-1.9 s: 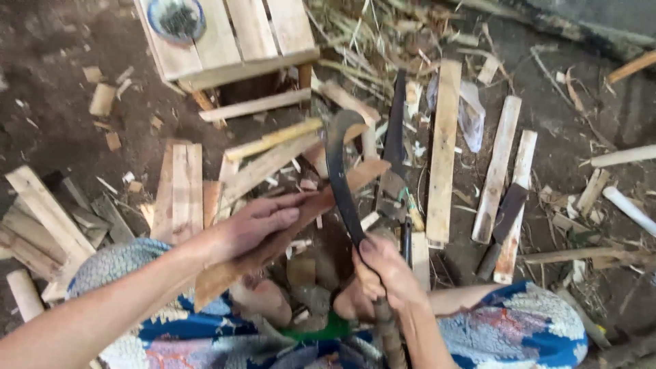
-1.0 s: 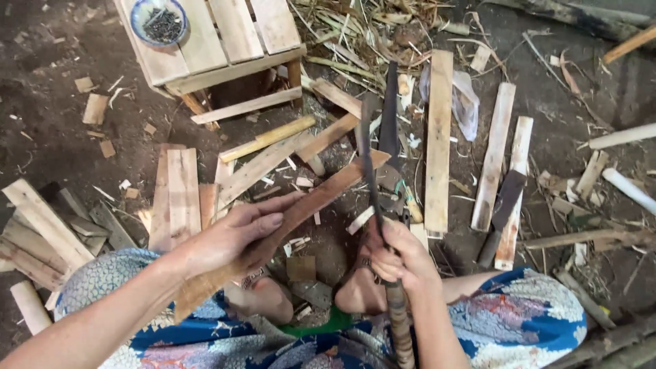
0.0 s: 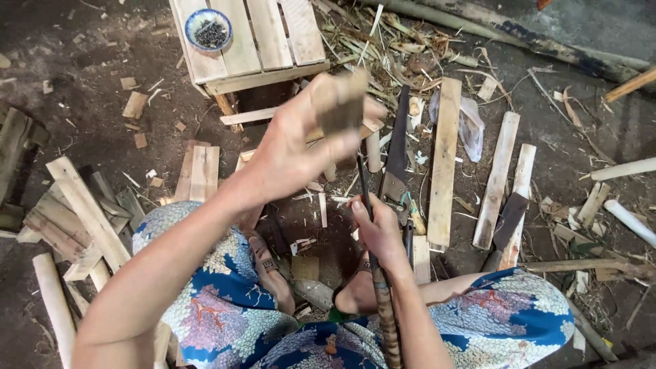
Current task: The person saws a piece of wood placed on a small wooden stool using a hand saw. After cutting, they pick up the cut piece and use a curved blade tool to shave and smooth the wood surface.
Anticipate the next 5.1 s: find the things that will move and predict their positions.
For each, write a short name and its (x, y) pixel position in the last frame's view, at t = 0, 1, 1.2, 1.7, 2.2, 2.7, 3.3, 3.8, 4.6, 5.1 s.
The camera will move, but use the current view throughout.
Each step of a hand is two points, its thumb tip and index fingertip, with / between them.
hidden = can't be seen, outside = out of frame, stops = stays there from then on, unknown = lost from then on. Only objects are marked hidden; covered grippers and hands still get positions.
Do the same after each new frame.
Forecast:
brown wooden slat: (340, 111) (263, 153) (260, 152) (262, 159) (283, 172) (263, 161) (262, 167) (266, 176) (256, 191) (264, 158)
curved blade tool with wooden handle: (371, 225) (325, 224) (325, 223) (322, 221) (326, 220) (335, 226) (325, 234) (326, 229) (322, 232) (335, 216)
left hand: (356, 134)/(362, 81) (232, 156)/(242, 139) (255, 150)/(268, 145) (276, 155)/(279, 174) (292, 161)/(312, 162) (265, 177)/(293, 159) (259, 172)/(269, 170) (264, 184)/(290, 168) (252, 199)/(283, 175) (228, 181)/(274, 161)
right hand: (355, 204)/(350, 207) (313, 222)/(320, 226) (313, 227)/(315, 226) (311, 225)/(314, 223) (313, 220)/(310, 230) (313, 216)/(316, 237) (314, 221)/(314, 227) (312, 224)/(310, 233) (310, 221)/(307, 231) (314, 219)/(311, 223)

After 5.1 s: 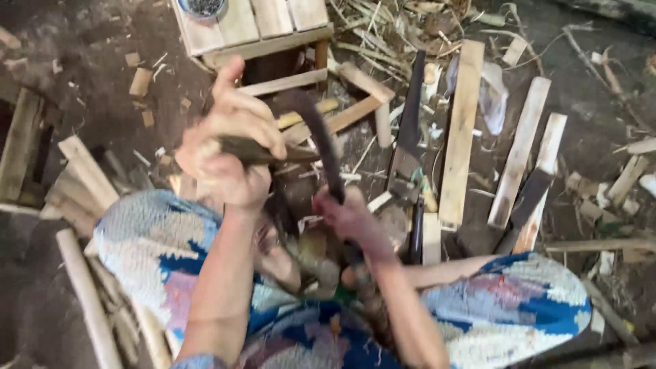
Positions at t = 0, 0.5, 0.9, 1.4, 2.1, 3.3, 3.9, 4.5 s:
brown wooden slat: (254, 152) (266, 164) (267, 147) (269, 153) (234, 175) (275, 123) (273, 97) (271, 118)
curved blade tool with wooden handle: (341, 210) (321, 227) (332, 212) (338, 213) (338, 224) (342, 219) (341, 213) (357, 218)
left hand: (214, 176)/(268, 155) (227, 181)/(279, 153) (221, 125)/(248, 108) (214, 170)/(257, 157) (168, 178)/(216, 154) (268, 70)/(292, 84) (290, 104)/(301, 82) (287, 134)/(311, 126)
right hand: (320, 213)/(317, 217) (314, 226)/(311, 227) (324, 209)/(328, 215) (325, 207)/(325, 222) (328, 209)/(328, 211) (327, 206)/(323, 181) (333, 209)/(328, 212) (345, 212)/(338, 219)

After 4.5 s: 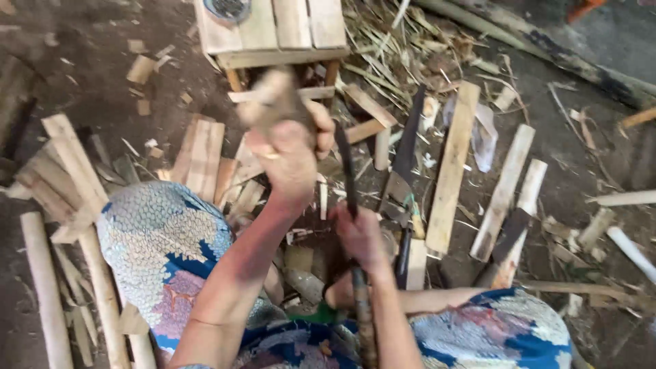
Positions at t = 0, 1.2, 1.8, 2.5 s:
brown wooden slat: (287, 108) (209, 125) (301, 180) (271, 166)
curved blade tool with wooden handle: (354, 215) (372, 226) (361, 216) (376, 222)
left hand: (302, 126)/(327, 119) (171, 141)/(279, 146) (348, 178)/(363, 189) (243, 194)/(321, 162)
right hand: (342, 208)/(335, 215) (349, 221)/(344, 226) (332, 208)/(327, 208) (356, 221)/(347, 229)

